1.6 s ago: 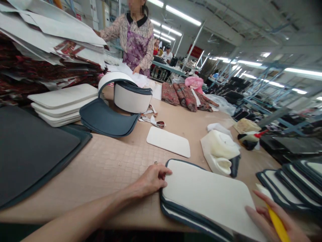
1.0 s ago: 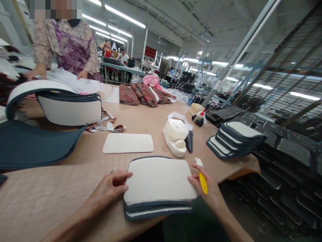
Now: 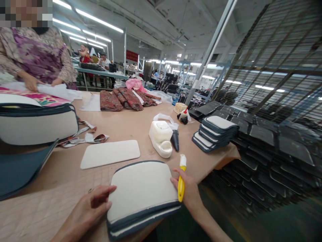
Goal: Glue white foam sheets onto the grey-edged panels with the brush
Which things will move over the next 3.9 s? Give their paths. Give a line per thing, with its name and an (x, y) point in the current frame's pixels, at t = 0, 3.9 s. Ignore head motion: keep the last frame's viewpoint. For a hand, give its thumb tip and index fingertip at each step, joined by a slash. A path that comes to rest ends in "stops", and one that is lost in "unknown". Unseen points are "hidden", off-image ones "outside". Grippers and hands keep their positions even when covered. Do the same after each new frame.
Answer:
yellow-handled glue brush: (182, 180) (140, 155)
white foam sheet: (143, 188) (108, 215)
white foam sheet: (111, 153) (111, 161)
left hand: (114, 200)/(118, 189) (87, 163)/(87, 150)
right hand: (173, 179)/(173, 170) (131, 164)/(130, 160)

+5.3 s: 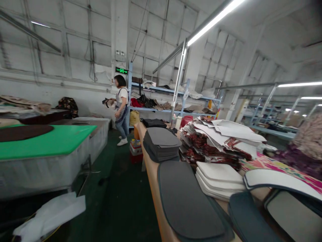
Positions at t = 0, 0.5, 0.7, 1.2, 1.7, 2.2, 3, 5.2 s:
grey-edged panel: (252, 218) (252, 218) (252, 218) (252, 218) (252, 218) outside outside hidden

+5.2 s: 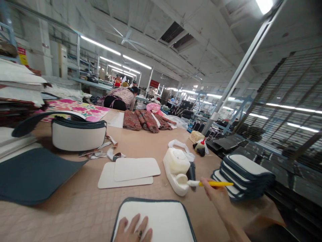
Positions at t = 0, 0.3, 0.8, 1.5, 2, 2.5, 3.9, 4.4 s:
yellow-handled glue brush: (211, 184) (212, 186) (207, 191) (150, 147) (120, 158) (151, 158) (165, 162) (163, 163)
right hand: (200, 180)/(200, 184) (201, 185)/(201, 183) (198, 191)/(196, 189) (142, 146)/(142, 149) (114, 157)/(115, 160) (147, 158)/(148, 161) (160, 163)/(160, 166) (156, 163)/(155, 163)

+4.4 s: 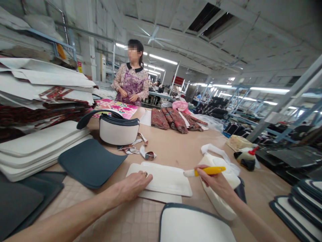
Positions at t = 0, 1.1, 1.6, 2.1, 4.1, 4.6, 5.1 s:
yellow-handled glue brush: (205, 171) outside hidden hidden outside outside outside
white foam sheet: (165, 179) outside outside outside (216, 239) outside outside
left hand: (135, 188)/(149, 182) (168, 223)/(160, 192) outside/(168, 231) outside/(169, 233) unknown
right hand: (196, 170)/(193, 169) outside/(289, 216) unknown

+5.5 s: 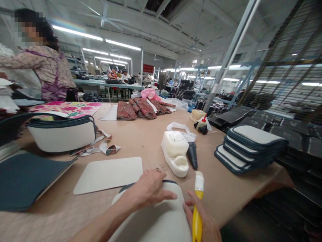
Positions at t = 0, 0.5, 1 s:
yellow-handled glue brush: (198, 210) (208, 214) (211, 217)
white foam sheet: (151, 218) (158, 213) (159, 210)
left hand: (175, 199)/(166, 184) (175, 199)/(171, 178) (179, 201)/(181, 181)
right hand: (186, 206)/(188, 193) (192, 206)/(196, 190) (194, 213)/(199, 190)

